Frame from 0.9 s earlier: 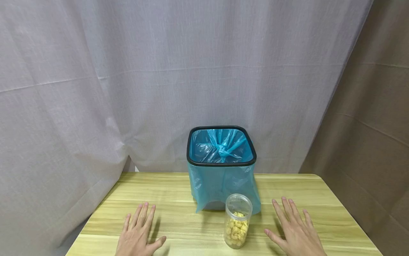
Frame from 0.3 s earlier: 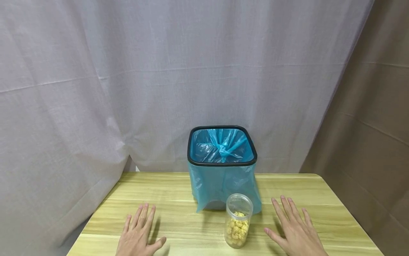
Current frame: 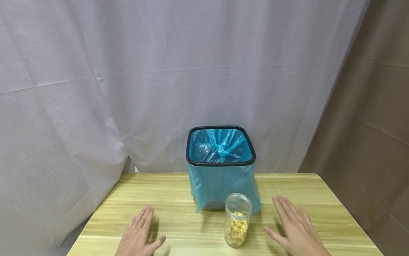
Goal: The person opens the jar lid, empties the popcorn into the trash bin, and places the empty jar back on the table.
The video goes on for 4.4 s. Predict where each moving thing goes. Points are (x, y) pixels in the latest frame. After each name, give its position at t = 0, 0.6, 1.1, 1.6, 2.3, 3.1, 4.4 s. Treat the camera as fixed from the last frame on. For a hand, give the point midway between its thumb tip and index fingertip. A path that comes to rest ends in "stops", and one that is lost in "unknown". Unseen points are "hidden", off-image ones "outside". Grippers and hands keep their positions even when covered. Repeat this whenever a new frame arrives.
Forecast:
clear plastic jar: (237, 223) (237, 223) (237, 223) (237, 223) (237, 222) (236, 223) (227, 222)
clear round jar lid: (238, 205) (238, 205) (238, 205) (238, 205) (239, 205) (241, 207) (241, 216)
yellow popcorn: (236, 230) (236, 230) (236, 230) (236, 230) (235, 229) (233, 229) (217, 226)
left hand: (168, 219) (184, 218) (207, 226) (227, 223) (245, 220) (248, 222) (230, 224)
right hand: (274, 211) (269, 208) (258, 208) (251, 206) (242, 204) (241, 205) (239, 217)

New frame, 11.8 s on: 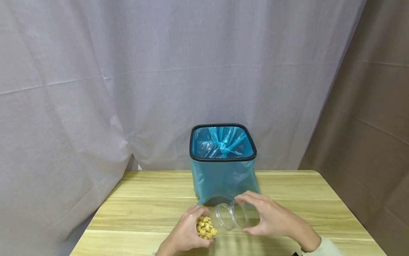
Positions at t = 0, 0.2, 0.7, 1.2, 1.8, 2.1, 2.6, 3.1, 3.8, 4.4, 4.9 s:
clear plastic jar: (213, 223) (209, 223) (196, 224) (178, 227) (173, 220) (168, 211) (161, 189) (162, 163) (175, 137) (179, 135) (181, 135)
clear round jar lid: (240, 214) (245, 216) (251, 224) (253, 237) stops
yellow popcorn: (205, 228) (202, 228) (189, 230) (172, 233) (167, 226) (162, 217) (154, 195) (153, 169) (165, 141) (171, 139) (174, 138)
left hand: (219, 227) (216, 227) (204, 228) (189, 230) (182, 224) (177, 215) (169, 194) (168, 169) (176, 141) (180, 138) (182, 137)
right hand: (245, 213) (248, 216) (254, 225) (258, 233) (259, 232) (267, 216) (276, 175) (269, 148) (257, 142) (252, 148) unknown

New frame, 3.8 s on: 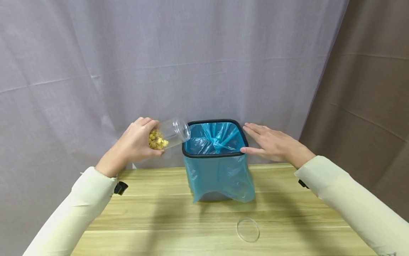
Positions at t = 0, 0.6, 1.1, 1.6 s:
yellow popcorn: (157, 140) (163, 138) (166, 137) (177, 135)
left hand: (169, 140) (173, 137) (174, 135) (176, 133)

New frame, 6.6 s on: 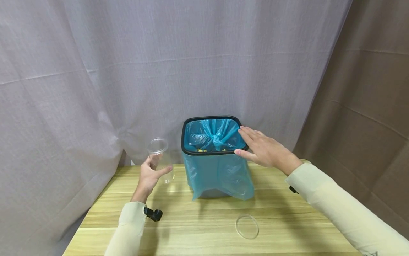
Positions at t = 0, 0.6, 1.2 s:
clear plastic jar: (162, 161) (166, 179) (168, 182)
left hand: (174, 159) (179, 176) (180, 180)

